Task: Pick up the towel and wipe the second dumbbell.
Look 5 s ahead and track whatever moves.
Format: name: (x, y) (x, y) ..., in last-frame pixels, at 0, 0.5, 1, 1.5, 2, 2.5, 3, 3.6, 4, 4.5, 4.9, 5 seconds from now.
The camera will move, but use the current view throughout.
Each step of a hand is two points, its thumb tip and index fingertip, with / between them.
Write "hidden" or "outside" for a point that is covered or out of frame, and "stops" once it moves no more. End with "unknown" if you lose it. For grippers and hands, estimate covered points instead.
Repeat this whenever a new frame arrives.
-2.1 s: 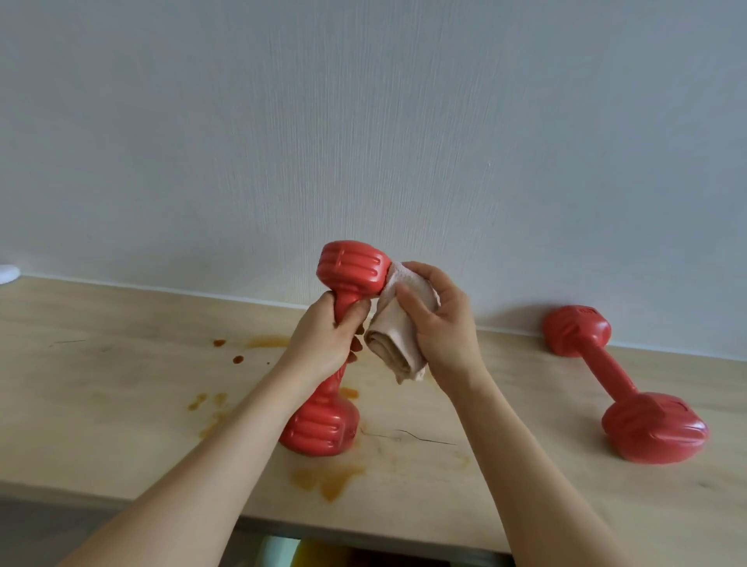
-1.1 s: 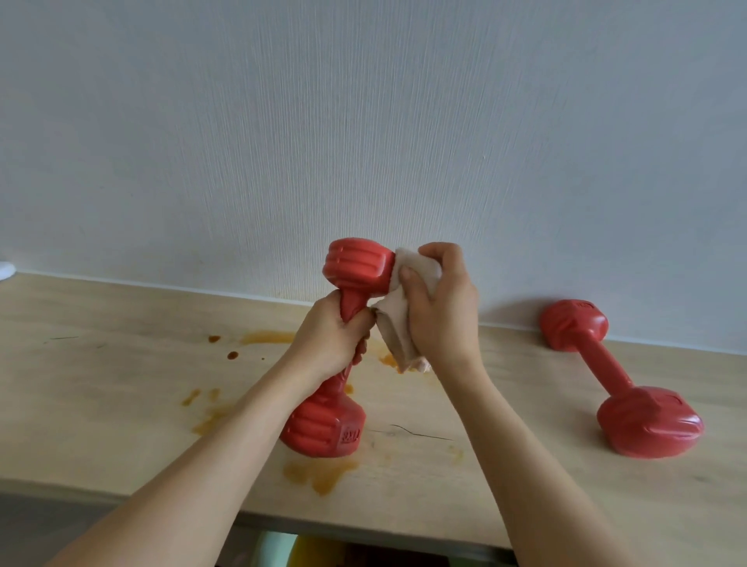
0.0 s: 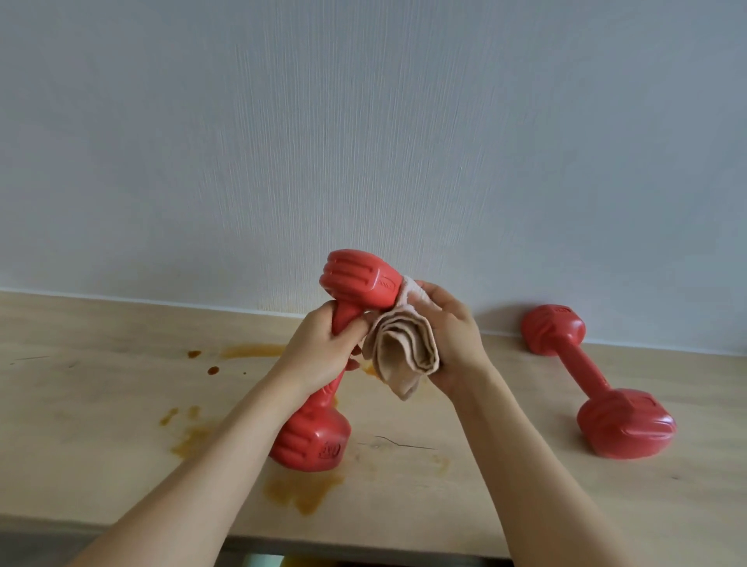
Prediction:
red dumbbell: (335, 359) (325, 363) (325, 362) (320, 358) (325, 362) (320, 358) (324, 360) (321, 359) (322, 356) (318, 353) (327, 359) (322, 359)
beige towel: (402, 339) (392, 340) (390, 345) (386, 344) (392, 332) (388, 330) (383, 323) (381, 328) (381, 331) (363, 331) (386, 336) (384, 319)
left hand: (373, 313)/(371, 322) (351, 318)/(349, 339) (352, 322)/(351, 343) (347, 321)/(347, 340) (352, 323)/(352, 344) (352, 311)/(347, 325) (350, 312)/(348, 330) (349, 311)/(347, 332) (348, 310)/(344, 329) (342, 307)/(344, 327) (355, 317)/(354, 333) (350, 314)/(351, 335)
right hand: (405, 291)/(398, 292) (397, 293)/(384, 283) (397, 295)/(384, 289) (390, 301)/(376, 293) (400, 290)/(392, 279) (390, 298)/(399, 282) (397, 294)/(390, 263) (388, 301)/(381, 275) (394, 298)/(376, 282) (372, 302)/(357, 287) (398, 301)/(387, 281) (395, 291)/(387, 268)

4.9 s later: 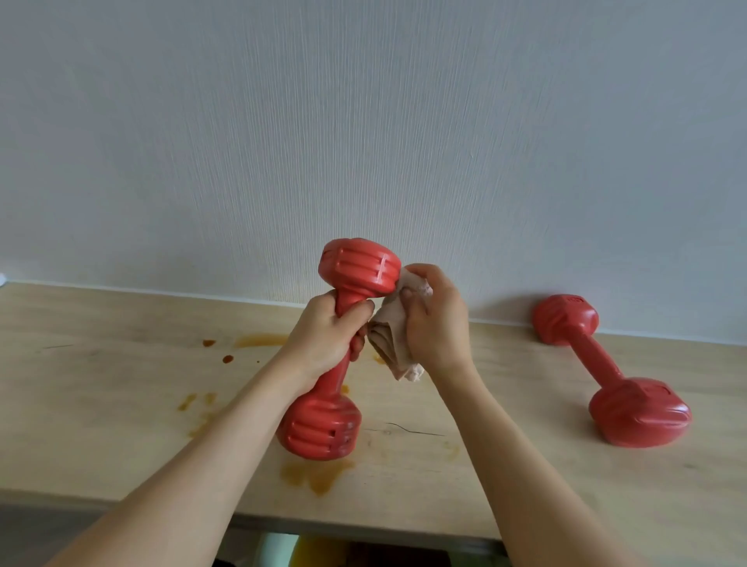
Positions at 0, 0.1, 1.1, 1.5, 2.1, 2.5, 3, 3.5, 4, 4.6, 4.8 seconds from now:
red dumbbell: (338, 347) (334, 347) (312, 344) (326, 351) (324, 347) (337, 357) (348, 362) (341, 348) (334, 343) (336, 347) (334, 354)
beige towel: (397, 325) (395, 308) (405, 305) (427, 300) (435, 309) (438, 308) (456, 323) (445, 317) (402, 275) (453, 305) (400, 273)
left hand: (366, 306)/(365, 322) (362, 304)/(362, 324) (349, 311)/(334, 334) (381, 328)/(355, 346) (375, 337)/(359, 345) (392, 356)/(379, 357) (401, 357)/(387, 361) (386, 332)/(371, 345) (363, 306)/(358, 317) (385, 318)/(364, 317) (378, 336)/(364, 334)
right hand: (409, 290)/(398, 270) (406, 280)/(397, 257) (405, 267)/(397, 244) (423, 268)/(410, 253) (430, 280)/(412, 265) (431, 279)/(412, 266) (437, 279)/(417, 277) (441, 287)/(417, 292) (406, 268)/(391, 244) (473, 262)/(455, 260) (425, 230)/(419, 219)

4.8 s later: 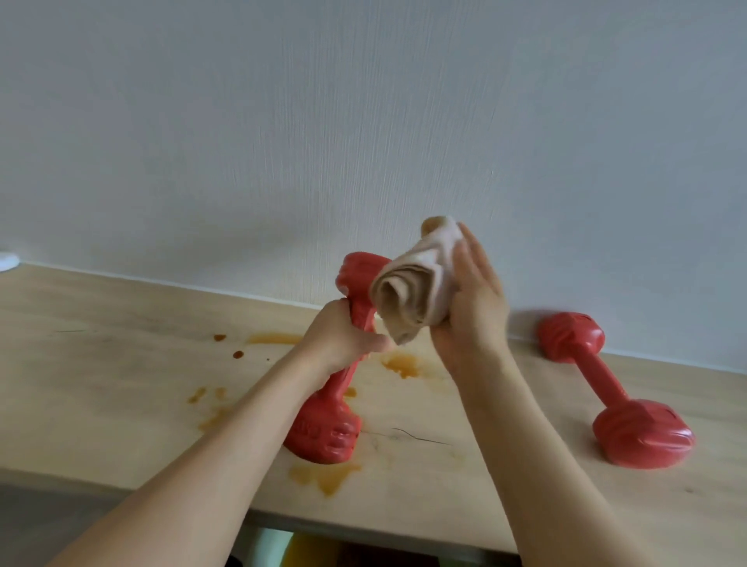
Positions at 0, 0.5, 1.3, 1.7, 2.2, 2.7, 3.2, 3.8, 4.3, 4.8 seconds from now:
red dumbbell: (347, 357) (346, 366) (341, 363) (342, 364) (353, 365) (363, 357) (351, 350) (360, 349) (358, 349) (377, 353)
beige towel: (418, 282) (378, 297) (376, 288) (373, 289) (403, 302) (409, 294) (410, 290) (399, 285) (397, 295) (422, 308)
left hand: (391, 342)/(377, 340) (398, 361)/(395, 314) (373, 353)/(369, 337) (374, 352)/(373, 344) (392, 366)/(390, 343) (384, 356)/(359, 342) (367, 356)/(357, 344) (374, 352)/(367, 345) (377, 357)/(374, 341) (392, 365)/(392, 341)
right hand: (446, 242)/(439, 230) (342, 298)/(413, 243) (334, 313)/(371, 245) (337, 313)/(384, 250) (366, 328)/(389, 264) (372, 306)/(408, 261) (372, 311)/(405, 256) (356, 299)/(413, 246) (352, 299)/(374, 282) (385, 302)/(388, 285)

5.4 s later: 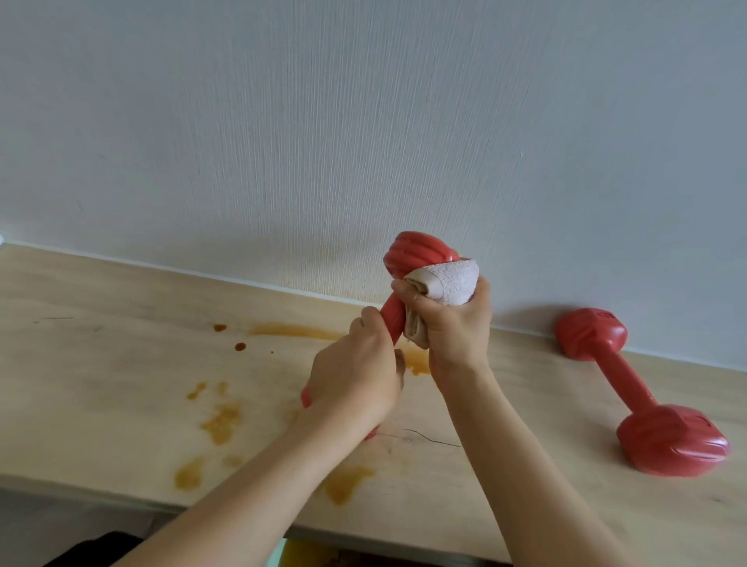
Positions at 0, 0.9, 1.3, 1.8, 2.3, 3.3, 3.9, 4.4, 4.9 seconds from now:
red dumbbell: (383, 336) (387, 340) (395, 333) (392, 331) (412, 338) (357, 326) (292, 295) (310, 306) (356, 347)
beige towel: (440, 292) (433, 301) (433, 314) (435, 317) (450, 320) (476, 349) (412, 349) (400, 396) (463, 384)
left hand: (405, 336)/(382, 326) (400, 347)/(379, 342) (415, 352)/(403, 300) (406, 343)/(388, 340) (421, 357)/(407, 343) (384, 341)/(381, 338) (325, 287)/(321, 301) (341, 284)/(345, 305) (381, 334)/(373, 391)
right hand: (393, 284)/(431, 269) (391, 300)/(407, 312) (403, 294)/(396, 304) (407, 325)/(427, 345) (419, 299)/(426, 312) (458, 337)/(449, 332) (381, 335)/(377, 321) (367, 340)/(357, 351) (415, 353)/(421, 352)

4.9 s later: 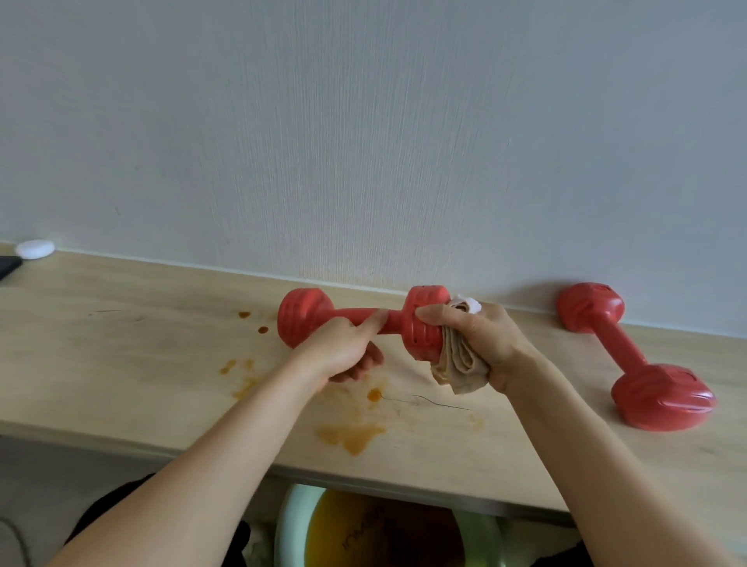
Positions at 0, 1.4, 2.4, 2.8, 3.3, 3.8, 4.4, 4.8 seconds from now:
red dumbbell: (364, 320) (352, 297) (354, 293) (359, 307) (364, 311) (376, 316) stops
beige towel: (460, 347) (445, 280) (424, 220) (407, 233) (413, 246) (432, 250) (426, 265) (429, 271)
left hand: (386, 309)/(381, 360) (386, 251)/(381, 259) (370, 253)/(372, 263) (380, 266)/(382, 282) (385, 274)/(388, 285) (398, 278)/(399, 292) (397, 275)/(398, 282) (402, 279)/(403, 285)
right hand: (414, 319)/(423, 324) (479, 238)/(467, 272) (410, 240)/(412, 202) (409, 237)/(394, 225) (409, 239)/(402, 229) (432, 236)/(406, 223) (422, 256)/(419, 253) (426, 263)/(417, 256)

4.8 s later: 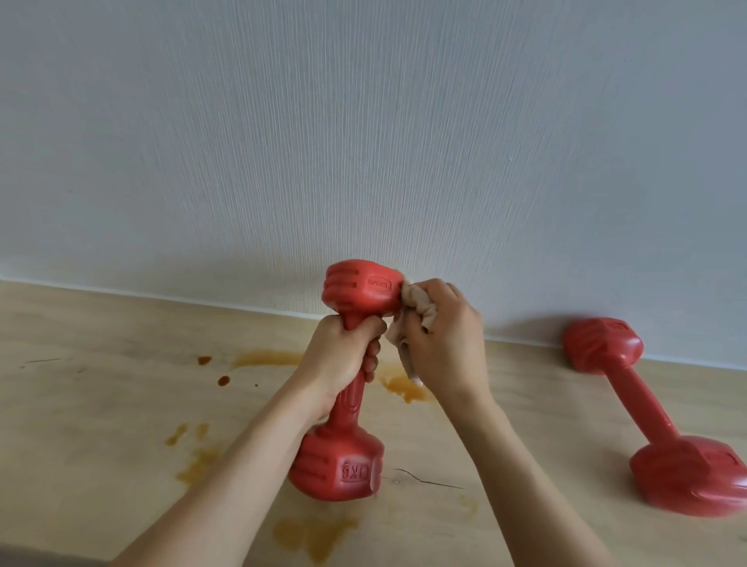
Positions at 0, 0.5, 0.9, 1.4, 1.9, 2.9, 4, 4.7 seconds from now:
red dumbbell: (349, 379) (354, 376) (350, 374) (341, 371) (344, 372) (335, 372) stops
left hand: (381, 327)/(381, 339) (392, 329)/(381, 348) (384, 329)/(377, 342) (371, 323)/(370, 335) (381, 328)/(379, 338) (367, 321)/(359, 335) (360, 332)/(356, 341) (362, 330)/(359, 337)
right hand: (409, 311)/(398, 304) (424, 314)/(416, 321) (428, 309)/(414, 302) (404, 314)/(392, 309) (416, 307)/(405, 307) (401, 301)/(394, 294) (402, 306)/(393, 288) (399, 307)/(394, 310)

